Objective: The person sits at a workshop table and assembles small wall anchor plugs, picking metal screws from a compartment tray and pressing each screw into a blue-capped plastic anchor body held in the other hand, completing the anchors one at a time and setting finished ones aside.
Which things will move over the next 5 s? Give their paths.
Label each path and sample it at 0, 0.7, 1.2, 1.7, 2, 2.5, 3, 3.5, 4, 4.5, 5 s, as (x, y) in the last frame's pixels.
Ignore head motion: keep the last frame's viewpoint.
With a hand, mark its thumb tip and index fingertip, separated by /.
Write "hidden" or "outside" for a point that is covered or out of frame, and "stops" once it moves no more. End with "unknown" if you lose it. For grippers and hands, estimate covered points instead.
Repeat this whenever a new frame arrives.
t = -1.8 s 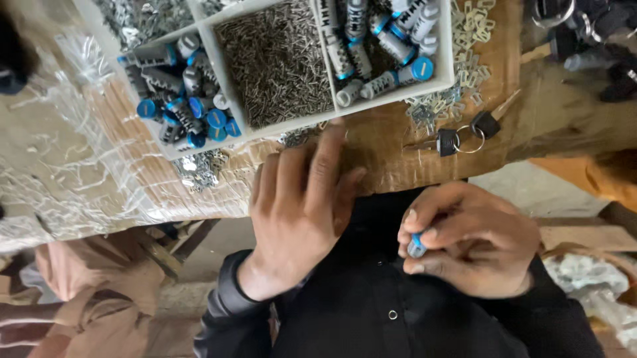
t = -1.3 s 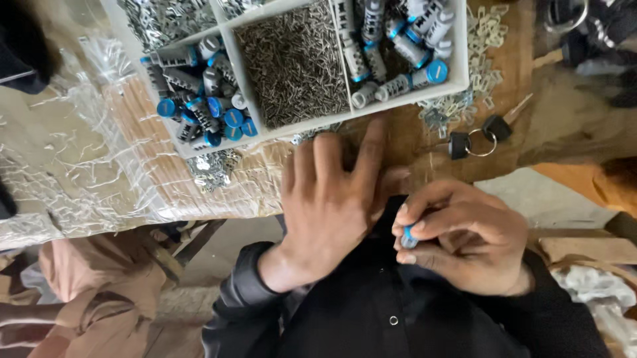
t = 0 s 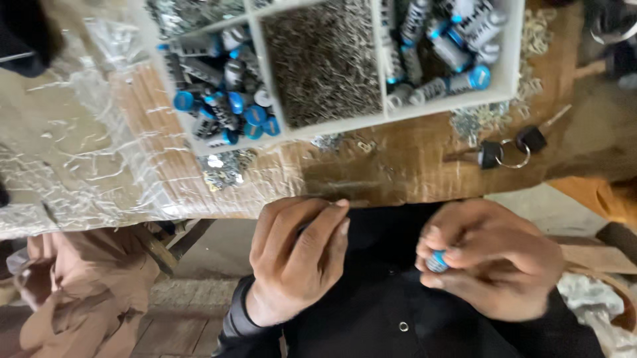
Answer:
blue-capped grey lock cylinder: (436, 262) (440, 249) (431, 254) (430, 239) (411, 242) (484, 242) (455, 233) (410, 239) (435, 247) (422, 238) (404, 250)
left hand: (340, 214)/(336, 203) (373, 210)/(372, 190) (381, 225)/(378, 219) (391, 241)/(397, 242) (413, 261)/(420, 252) (450, 179)/(444, 142) (375, 216)/(380, 211) (396, 253)/(398, 243) (366, 207)/(355, 187) (391, 244)/(395, 245) (398, 255)/(395, 252)
right hand: (436, 274)/(450, 251) (432, 267)/(451, 245) (429, 271)/(438, 246) (430, 261)/(439, 224) (420, 271)/(420, 241) (472, 258)/(491, 232) (452, 255)/(462, 219) (413, 262)/(410, 230) (434, 263)/(439, 226) (429, 254)/(428, 221) (412, 272)/(410, 232)

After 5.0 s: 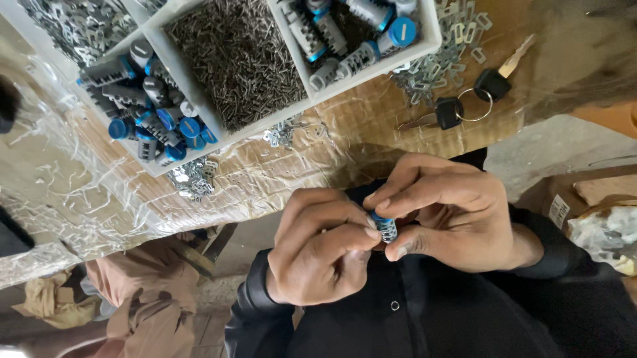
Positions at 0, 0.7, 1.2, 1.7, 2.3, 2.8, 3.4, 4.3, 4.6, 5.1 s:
blue-capped grey lock cylinder: (385, 226) (474, 204) (434, 204) (375, 227) (457, 198) (459, 228) (373, 222) (386, 223) (376, 214) (360, 213)
left hand: (380, 232)/(372, 231) (408, 150)/(377, 108) (360, 210)/(362, 206) (365, 230)/(353, 231) (400, 146)/(387, 105) (382, 181)/(384, 160) (361, 231)/(351, 234) (302, 205)/(302, 197) (335, 225)/(329, 232) (274, 201)/(272, 199)
right hand: (399, 247)/(387, 207) (472, 219)/(477, 189) (436, 223)/(437, 189) (385, 239)/(375, 206) (452, 220)/(458, 190) (454, 236)/(457, 208) (384, 233)/(372, 201) (396, 240)/(383, 201) (390, 231)/(377, 191) (375, 231)/(359, 191)

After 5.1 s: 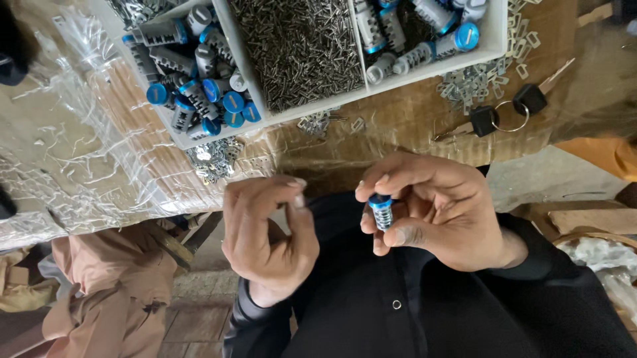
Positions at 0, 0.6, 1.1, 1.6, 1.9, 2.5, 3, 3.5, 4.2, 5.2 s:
blue-capped grey lock cylinder: (381, 212) (414, 206) (414, 225) (400, 218) (385, 223) (404, 219) (512, 195) (475, 204) (366, 248) hidden
pair of black-headed keys on a ring: (509, 113) (509, 113) (509, 113) (509, 113) (509, 113) (509, 113) (509, 113) (347, 209) (332, 235) hidden
left hand: (292, 192)/(294, 189) (285, 183)/(284, 172) (307, 188)/(280, 161) (312, 205)/(305, 211) (373, 234)/(368, 238) (396, 241)/(395, 232) (442, 174)/(460, 155) (373, 219)/(347, 172) (336, 277)/(313, 265) (293, 20)/(290, 8)
right hand: (393, 231)/(383, 190) (416, 224)/(417, 192) (418, 244)/(418, 209) (401, 237)/(399, 201) (392, 242)/(390, 206) (411, 240)/(409, 202) (510, 208)/(527, 184) (465, 206)/(474, 192) (383, 261)/(378, 211) outside

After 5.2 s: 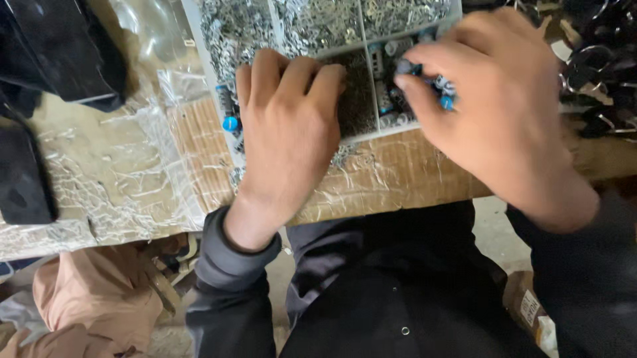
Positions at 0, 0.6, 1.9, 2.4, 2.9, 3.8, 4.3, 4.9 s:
blue-capped grey lock cylinder: (409, 70) (375, 64) (367, 98) (370, 101) (370, 102) (372, 102) (374, 79) (368, 99)
left hand: (330, 92)/(330, 85) (350, 95)/(337, 86) (346, 110)/(326, 102) (341, 106)/(316, 101) (347, 110)/(320, 102) (358, 99)/(320, 93) (341, 102)/(319, 82) (355, 107)/(323, 90)
right hand: (404, 74)/(421, 62) (376, 86)/(375, 44) (375, 110)/(373, 79) (372, 113)/(383, 81) (367, 122)/(377, 87) (367, 111)/(379, 81) (378, 103)/(385, 53) (374, 120)/(377, 90)

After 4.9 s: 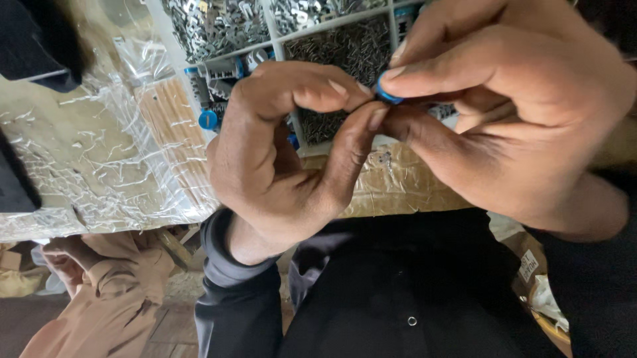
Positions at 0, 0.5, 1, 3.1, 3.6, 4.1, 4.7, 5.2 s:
blue-capped grey lock cylinder: (388, 89) (385, 90) (395, 86) (460, 256) (452, 235) (442, 252) outside (577, 175)
pair of black-headed keys on a ring: hidden hidden hidden hidden hidden hidden (577, 219) (533, 180)
left hand: (371, 107)/(324, 88) (369, 91)/(338, 75) (355, 104)/(316, 83) unknown
right hand: (395, 118)/(404, 79) (383, 114)/(395, 68) (401, 104)/(423, 48) (456, 270)/(473, 250) (449, 250)/(463, 233) (438, 266)/(451, 251) (600, 244)/outside (544, 194)/(618, 161)

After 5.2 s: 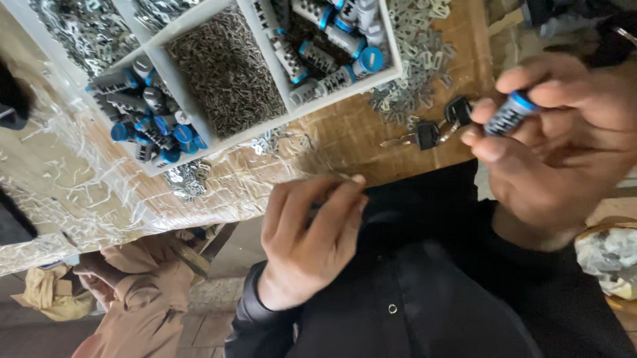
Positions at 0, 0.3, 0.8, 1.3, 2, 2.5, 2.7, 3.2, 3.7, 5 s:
blue-capped grey lock cylinder: (509, 114) (506, 189) (413, 229) (368, 224) (375, 228) (340, 224) (338, 226) (334, 233) (346, 228) (342, 242)
left hand: (366, 179)/(365, 161) (370, 175)/(359, 143) (351, 218)/(358, 201) (348, 222)/(344, 222) (331, 202)/(327, 188) (339, 251)/(329, 244) (317, 272)/(299, 257) (295, 250)/(286, 250) (337, 233)/(330, 237) (289, 197)/(235, 171)
right hand: (485, 141)/(541, 90) (485, 219)/(523, 171) (409, 248)/(418, 218) (368, 245)/(367, 209) (376, 246)/(374, 205) (352, 245)/(345, 220) (338, 270)/(322, 250) (343, 251)/(336, 220) (353, 250)/(349, 217) (352, 261)/(343, 232)

